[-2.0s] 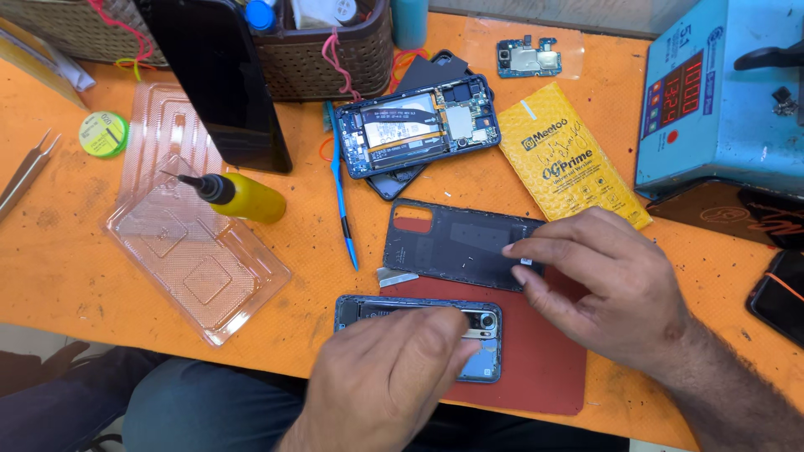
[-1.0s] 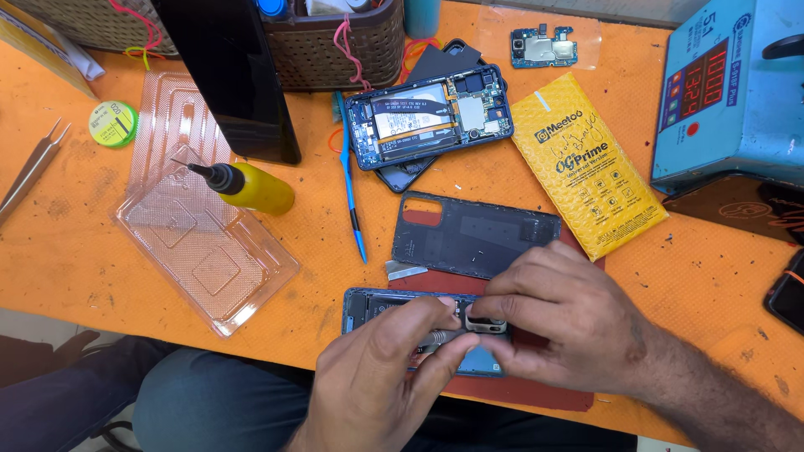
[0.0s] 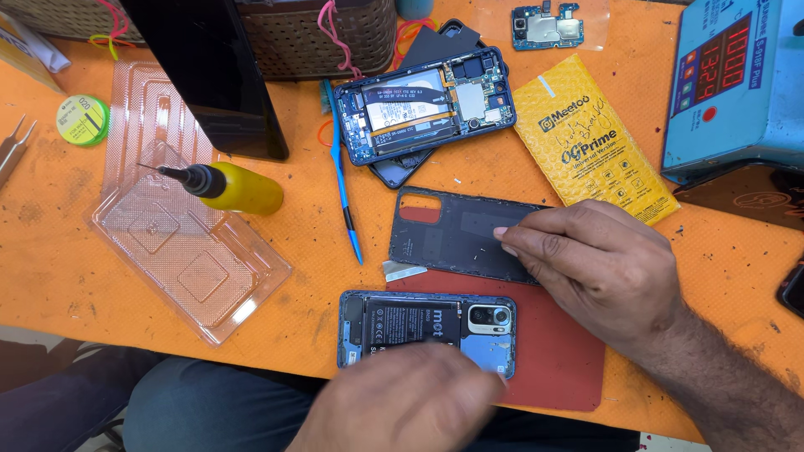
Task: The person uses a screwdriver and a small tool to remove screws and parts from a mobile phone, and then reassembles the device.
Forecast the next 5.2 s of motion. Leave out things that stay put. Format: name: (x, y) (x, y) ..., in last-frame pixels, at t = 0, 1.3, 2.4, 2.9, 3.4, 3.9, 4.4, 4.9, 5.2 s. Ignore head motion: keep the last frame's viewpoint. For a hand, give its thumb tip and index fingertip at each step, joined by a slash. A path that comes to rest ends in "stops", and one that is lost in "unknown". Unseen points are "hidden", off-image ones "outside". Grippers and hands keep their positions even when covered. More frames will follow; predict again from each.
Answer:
left hand: (472, 409)/(474, 383) (486, 395)/(475, 373) (498, 370)/(456, 328) (520, 374)/(499, 344) (532, 401)/(528, 377) (553, 412)/(557, 402) (525, 411)/(541, 388) (526, 380)/(521, 363) (524, 381)/(522, 362)
right hand: (511, 252)/(506, 235) (507, 263)/(505, 246) (502, 268)/(499, 247) (506, 254)/(502, 232) (509, 254)/(503, 234) (511, 248)/(507, 231) (512, 253)/(506, 234) (513, 259)/(508, 238) (510, 262)/(503, 239)

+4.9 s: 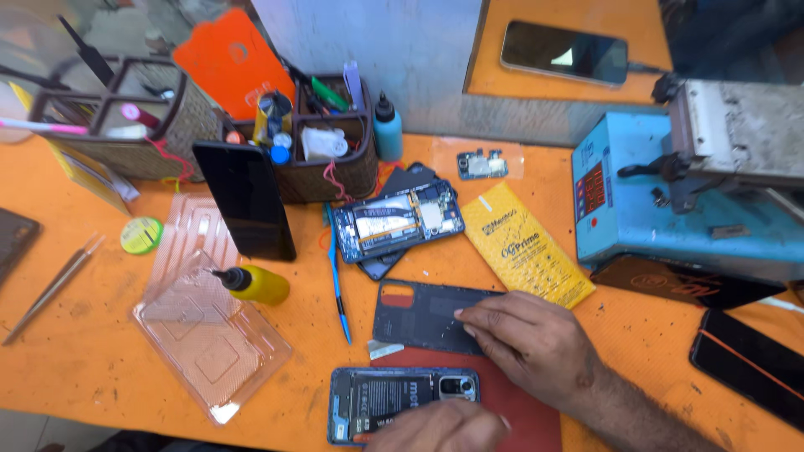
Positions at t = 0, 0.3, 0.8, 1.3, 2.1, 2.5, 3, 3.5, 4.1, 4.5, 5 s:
silver screwdriver with red cap: hidden hidden (389, 368) (436, 431) hidden hidden (445, 423) (426, 388) hidden hidden hidden
left hand: (494, 445)/(487, 428) (491, 444)/(486, 424) (425, 373)/(376, 330) (474, 437)/(439, 387) (480, 439)/(473, 394) outside/(500, 438) (470, 426)/(438, 390) (458, 388)/(413, 348) (466, 412)/(489, 372) (481, 381)/(497, 334) (479, 394)/(497, 350)
right hand: (471, 333)/(464, 315) (468, 335)/(460, 316) (473, 370)/(456, 351) (477, 370)/(465, 352) (470, 369)/(463, 349) (471, 367)/(463, 347) (472, 376)/(458, 358) (468, 341)/(463, 324) (474, 331)/(467, 313) (485, 351)/(470, 325) (489, 383)/(488, 351)

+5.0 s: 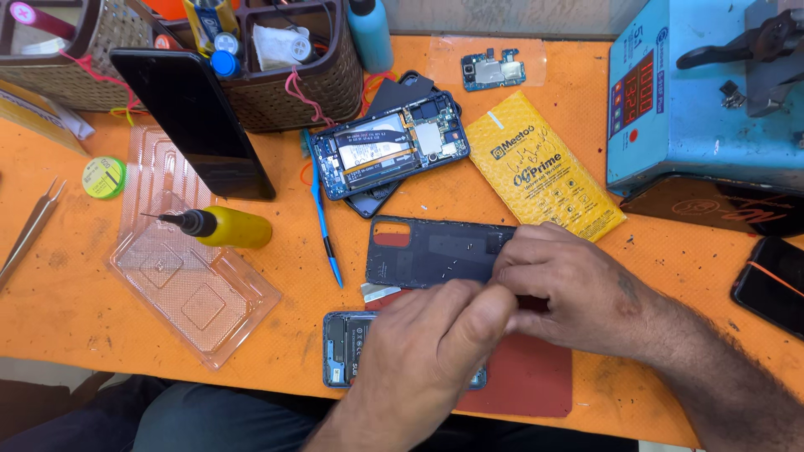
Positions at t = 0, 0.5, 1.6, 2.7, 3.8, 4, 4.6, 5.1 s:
silver screwdriver with red cap: hidden hidden (442, 324) hidden hidden hidden hidden (417, 316)
left hand: (492, 343)/(516, 297) (477, 350)/(503, 300) (482, 332)/(440, 285) (494, 374)/(510, 339) (494, 382)/(509, 335) (494, 382)/(517, 332) (490, 375)/(515, 325) (459, 330)/(419, 275)
right hand: (504, 326)/(504, 293) (500, 320)/(504, 297) (487, 298)/(477, 280) (509, 354)/(504, 329) (503, 375)/(515, 350) (508, 367)/(513, 332) (502, 361)/(506, 319) (494, 369)/(498, 325)

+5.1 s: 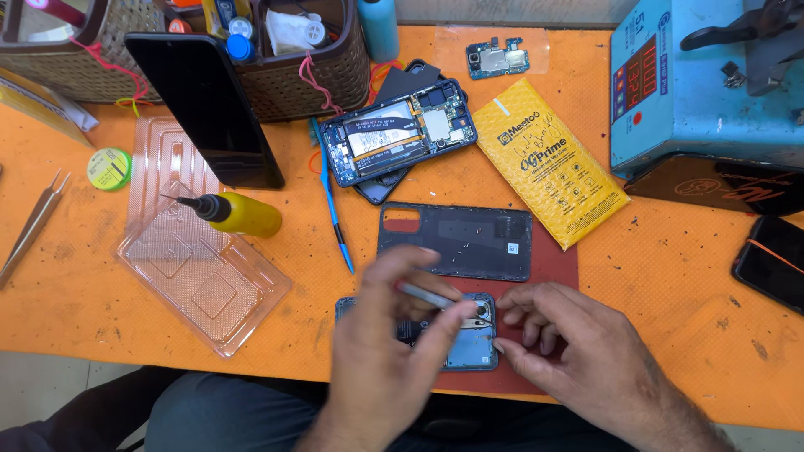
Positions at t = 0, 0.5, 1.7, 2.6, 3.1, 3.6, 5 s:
silver screwdriver with red cap: (427, 296) (379, 315) (370, 314) (412, 290) (418, 289) (398, 296) hidden
opened blue phone with black battery: (416, 333) (407, 341) (396, 351) (400, 343) (411, 339) (416, 337) (422, 337)
left hand: (468, 310)/(429, 255) (402, 323)/(378, 253) (390, 323)/(370, 259) (447, 356)/(437, 299) (452, 354)/(445, 308) (447, 337)/(443, 270) (522, 366)/(538, 332)
right hand: (499, 353)/(502, 309) (459, 371)/(441, 324) (429, 382)/(434, 333) (473, 347)/(464, 306) (486, 350)/(476, 299) (503, 356)/(480, 302) (474, 312)/(474, 289)

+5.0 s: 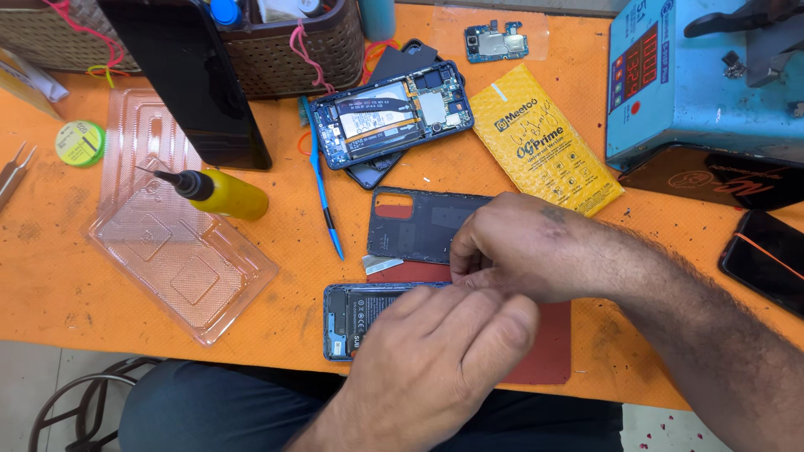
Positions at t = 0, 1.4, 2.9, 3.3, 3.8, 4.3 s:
silver screwdriver with red cap: hidden (404, 307) (387, 309) (451, 400) (458, 423) hidden
left hand: (507, 349)/(524, 315) (440, 317)/(423, 271) (422, 336)/(400, 277) (480, 370)/(451, 358) (491, 362)/(478, 366) (492, 356)/(475, 372)
right hand: (460, 297)/(460, 275) (459, 306)/(471, 288) (495, 358)/(498, 301) (492, 356)/(495, 291) (495, 355)/(493, 292) (497, 353)/(493, 298)

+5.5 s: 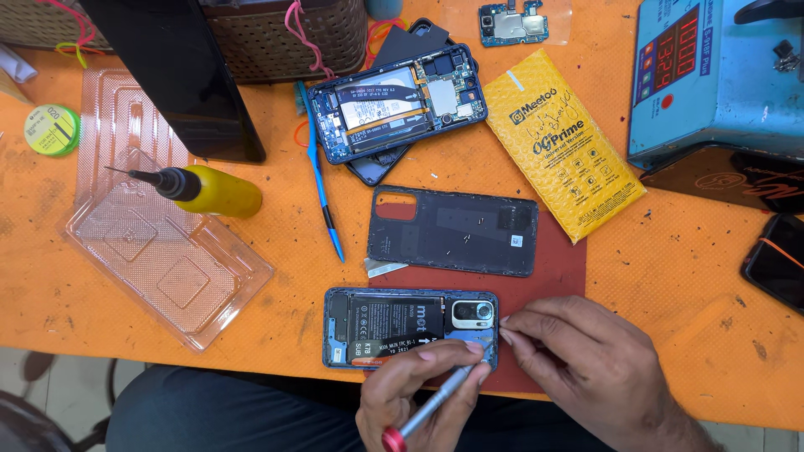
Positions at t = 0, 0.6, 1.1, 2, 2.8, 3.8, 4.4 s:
silver screwdriver with red cap: (435, 401) (379, 371) (463, 360) hidden hidden hidden hidden
dark phone back cover: (452, 231) (452, 231) (452, 231) (452, 231) (452, 231) (455, 240) (454, 248)
left hand: (484, 369)/(428, 352) (433, 356)/(329, 340) (479, 357)/(440, 339) (502, 373)/(524, 327) (513, 374)/(523, 335) (522, 385)/(535, 343) (520, 370)/(518, 332)
right hand: (511, 341)/(513, 316) (474, 342)/(463, 298) (468, 309)/(458, 291) (463, 309)/(451, 295) (465, 309)/(452, 295) (470, 311)/(454, 295) (471, 325)/(462, 301)

